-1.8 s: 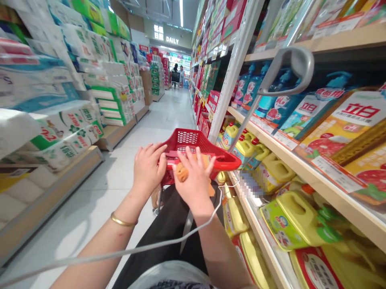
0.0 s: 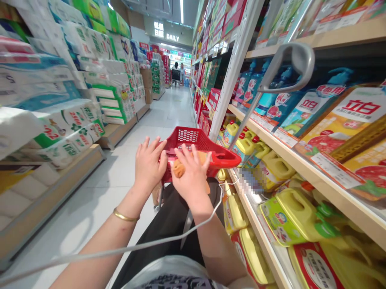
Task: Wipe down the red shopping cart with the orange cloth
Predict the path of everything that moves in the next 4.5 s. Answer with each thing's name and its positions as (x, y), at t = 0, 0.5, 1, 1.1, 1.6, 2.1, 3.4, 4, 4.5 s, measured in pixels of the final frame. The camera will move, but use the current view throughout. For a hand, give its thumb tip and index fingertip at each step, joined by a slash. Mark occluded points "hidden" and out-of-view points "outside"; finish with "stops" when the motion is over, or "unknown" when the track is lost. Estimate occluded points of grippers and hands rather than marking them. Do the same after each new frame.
red shopping cart: (188, 146) (188, 156) stops
orange cloth: (184, 168) (212, 165) (227, 170) (214, 164) (227, 170) (222, 176) (225, 173) (225, 172) (211, 174)
right hand: (178, 162)/(179, 149) (205, 160)/(207, 149) (227, 158)/(228, 151) (207, 159)/(209, 149) (224, 158)/(225, 150) (226, 158)/(226, 151) (230, 158)/(231, 151) (228, 157)/(230, 150) (213, 159)/(213, 150)

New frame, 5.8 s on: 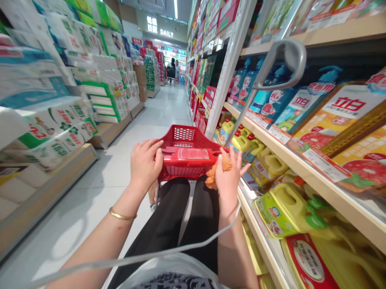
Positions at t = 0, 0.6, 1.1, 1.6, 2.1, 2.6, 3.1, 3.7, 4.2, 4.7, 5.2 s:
red shopping cart: (187, 153) (188, 154) (188, 146) (187, 147) (185, 141) (181, 133) (185, 128) stops
orange cloth: (216, 172) (217, 171) (177, 175) (207, 165) (201, 154) (197, 138) (199, 131) (202, 132) (202, 129) (203, 133) (200, 134)
left hand: (159, 150)/(164, 143) (159, 151)/(163, 144) (158, 151)/(163, 143) (155, 151)/(160, 143) (157, 139)/(161, 135) (157, 129)/(161, 124) (165, 121)/(169, 117) (166, 119)/(167, 116) (166, 121)/(170, 112) (169, 121)/(165, 110) (168, 122)/(168, 111)
right hand: (219, 157)/(219, 148) (216, 159)/(215, 150) (169, 173)/(169, 154) (200, 160)/(201, 148) (197, 148)/(198, 140) (194, 132)/(194, 128) (200, 121)/(199, 125) (206, 116)/(212, 112) (205, 118)/(217, 111) (203, 122)/(207, 121) (200, 122)/(203, 120)

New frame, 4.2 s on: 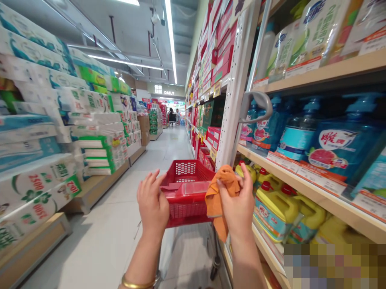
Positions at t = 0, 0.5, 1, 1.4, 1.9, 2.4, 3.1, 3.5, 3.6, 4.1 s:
red shopping cart: (188, 191) (190, 191) (188, 190) (184, 190) (182, 189) (179, 190) (188, 190) stops
orange cloth: (220, 198) (220, 200) (216, 201) (196, 194) (195, 188) (191, 189) (227, 193) (201, 186) (220, 192) (215, 192)
left hand: (159, 189)/(166, 174) (165, 186)/(158, 171) (163, 187)/(163, 170) (162, 188)/(163, 171) (160, 188)/(163, 173) (160, 189)/(142, 170) (163, 189)/(152, 169) (161, 189)/(153, 169) (162, 188)/(157, 170) (169, 186)/(165, 172)
right hand: (222, 180)/(238, 165) (218, 182)/(222, 177) (213, 180)/(216, 175) (196, 186)/(196, 179) (192, 186)/(195, 180) (189, 188)/(195, 173) (222, 180)/(225, 175) (197, 186)/(202, 173) (213, 180)/(219, 172) (211, 181)/(221, 168)

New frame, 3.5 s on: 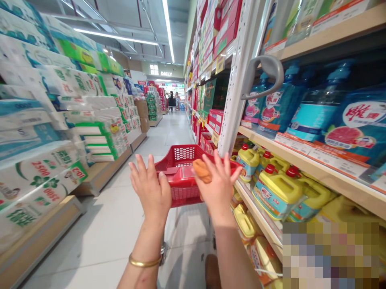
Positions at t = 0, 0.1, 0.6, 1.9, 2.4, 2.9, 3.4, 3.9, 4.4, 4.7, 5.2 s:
orange cloth: (203, 171) (223, 176) (218, 176) (200, 175) (202, 176) (201, 176) (199, 176) (204, 172) (207, 174) (222, 170) (214, 172)
left hand: (162, 174)/(151, 155) (163, 174)/(155, 155) (169, 171)/(165, 158) (168, 172)/(165, 158) (167, 173)/(165, 158) (167, 173)/(166, 158) (167, 172)/(164, 156) (170, 166)/(171, 153) (169, 168)/(169, 154) (171, 166)/(171, 157) (172, 167)/(174, 159)
right hand: (199, 170)/(204, 158) (215, 165)/(222, 156) (213, 166)/(224, 153) (192, 169)/(194, 158) (185, 170)/(188, 168) (191, 168)/(194, 165) (190, 171)/(188, 161) (193, 164)/(193, 158) (195, 166)/(195, 160) (209, 161)/(210, 156) (209, 158)/(212, 153)

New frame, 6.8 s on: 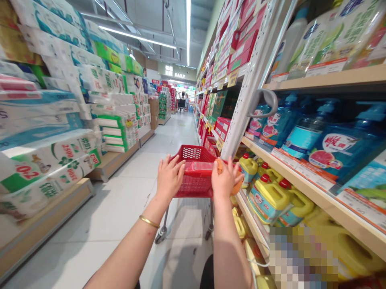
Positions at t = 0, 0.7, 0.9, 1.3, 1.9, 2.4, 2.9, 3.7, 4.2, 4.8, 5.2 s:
red shopping cart: (196, 171) (195, 163) (194, 170) (194, 161) (190, 169) (190, 164) (191, 163) (196, 172) stops
orange cloth: (226, 174) (198, 173) (213, 176) (199, 173) (205, 171) (201, 172) (201, 173) (229, 174) (225, 176) (226, 171) (217, 173)
right hand: (215, 163)/(217, 159) (181, 169)/(183, 160) (212, 164)/(214, 158) (190, 169)/(191, 160) (197, 166)/(198, 158) (191, 168)/(192, 160) (191, 168)/(192, 160) (225, 165)/(228, 161) (221, 165)/(224, 160) (220, 165)/(223, 160) (214, 165)/(217, 159)

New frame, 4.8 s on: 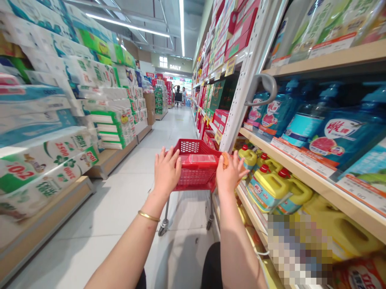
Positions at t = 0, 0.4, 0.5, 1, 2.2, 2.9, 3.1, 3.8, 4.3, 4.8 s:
red shopping cart: (196, 164) (195, 164) (196, 164) (196, 164) (192, 165) (192, 156) (195, 165) (192, 165) (195, 164) (195, 164)
orange cloth: (225, 163) (217, 165) (225, 163) (228, 168) (213, 167) (198, 167) (225, 167) (216, 166) (222, 162) (226, 162)
right hand: (219, 157)/(222, 151) (213, 157)/(216, 151) (219, 157)/(222, 152) (224, 157)/(226, 152) (202, 161)/(204, 153) (187, 166)/(187, 157) (221, 158)/(223, 153) (206, 160)/(208, 153) (217, 159)/(219, 153) (220, 158)/(222, 153)

